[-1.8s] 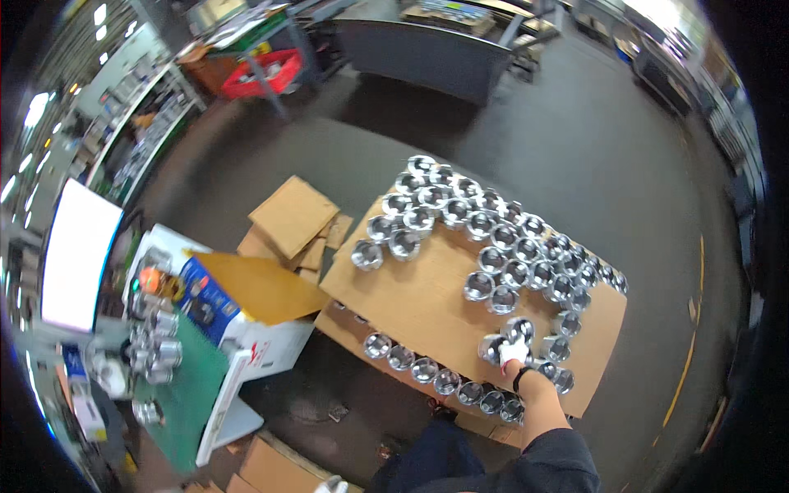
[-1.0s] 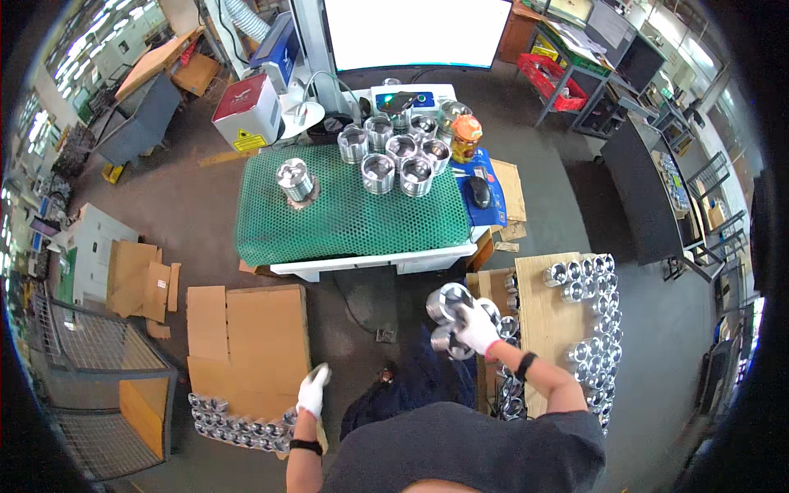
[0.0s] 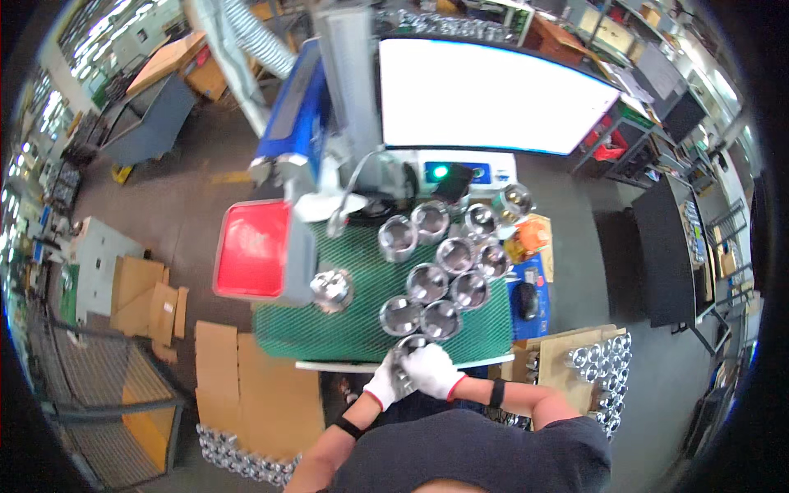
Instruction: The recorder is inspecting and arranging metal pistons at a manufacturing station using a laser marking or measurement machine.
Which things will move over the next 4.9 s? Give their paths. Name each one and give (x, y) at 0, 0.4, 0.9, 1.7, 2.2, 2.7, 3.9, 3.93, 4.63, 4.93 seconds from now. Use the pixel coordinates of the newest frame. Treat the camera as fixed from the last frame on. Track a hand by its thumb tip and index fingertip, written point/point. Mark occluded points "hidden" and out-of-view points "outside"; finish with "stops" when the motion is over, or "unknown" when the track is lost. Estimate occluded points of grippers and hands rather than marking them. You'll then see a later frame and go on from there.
shiny metal piston: (330, 290) (330, 290) (330, 290) (276, 354) (251, 383) (248, 417) (278, 405) (281, 403) (286, 245) (284, 245)
shiny metal piston: (409, 357) (348, 375) (261, 373) (382, 369) (337, 281) (332, 287) (323, 285) stops
left hand: (390, 351)/(410, 354) (283, 368)/(300, 367) (226, 362)/(247, 356) (328, 278)/(323, 266) (244, 377)/(243, 368) (240, 409)/(244, 402) (284, 424)/(257, 382) (285, 423)/(256, 383) (267, 393)/(247, 376) (281, 370)/(271, 348)
right hand: (410, 373)/(410, 363) (347, 387)/(351, 380) (270, 389)/(270, 358) (376, 356)/(384, 345) (320, 288)/(335, 266) (317, 277)/(328, 252) (280, 392)/(280, 391) (278, 396)/(279, 393) (283, 265)/(282, 252) (336, 379)/(347, 376)

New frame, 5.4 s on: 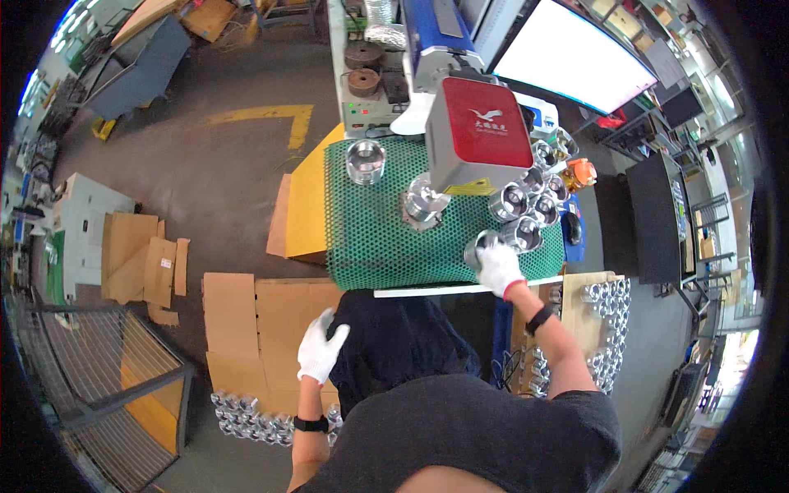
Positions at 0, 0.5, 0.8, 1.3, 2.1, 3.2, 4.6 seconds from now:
shiny metal piston: (425, 200) (425, 200) (425, 200) (379, 268) (309, 365) (435, 315) (359, 197)
shiny metal piston: (485, 249) (298, 369) (368, 312) (485, 296) (412, 199) (427, 207) (427, 207)
left hand: (345, 327)/(330, 312) (270, 348)/(285, 327) (344, 305)/(363, 292) (446, 203)/(428, 184) (291, 359)/(302, 349) (447, 335)/(408, 295) (385, 277)/(370, 261)
right hand: (480, 268)/(483, 263) (336, 352)/(316, 336) (392, 334)/(373, 262) (493, 281)/(479, 283) (405, 208)/(411, 169) (436, 287)/(417, 298) (507, 250)/(513, 253)

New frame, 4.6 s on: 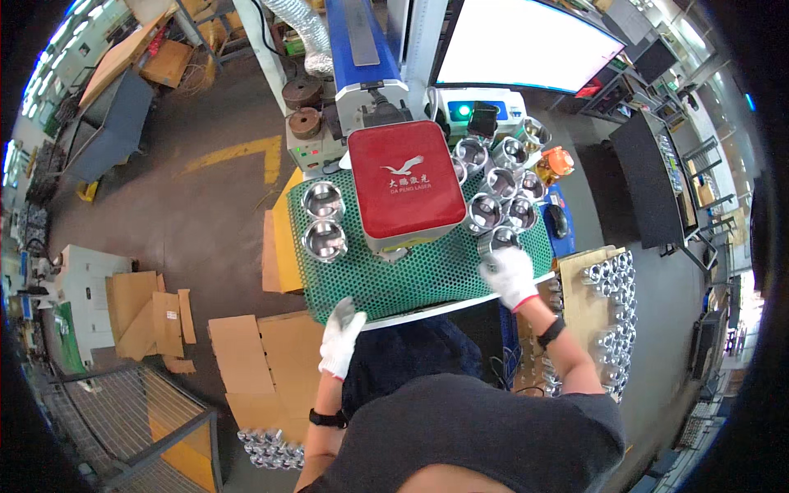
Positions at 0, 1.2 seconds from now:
shiny metal piston: (498, 244) (345, 354)
left hand: (362, 315)/(348, 300) (319, 360)/(333, 340)
right hand: (483, 266)/(491, 267) (370, 388)/(340, 311)

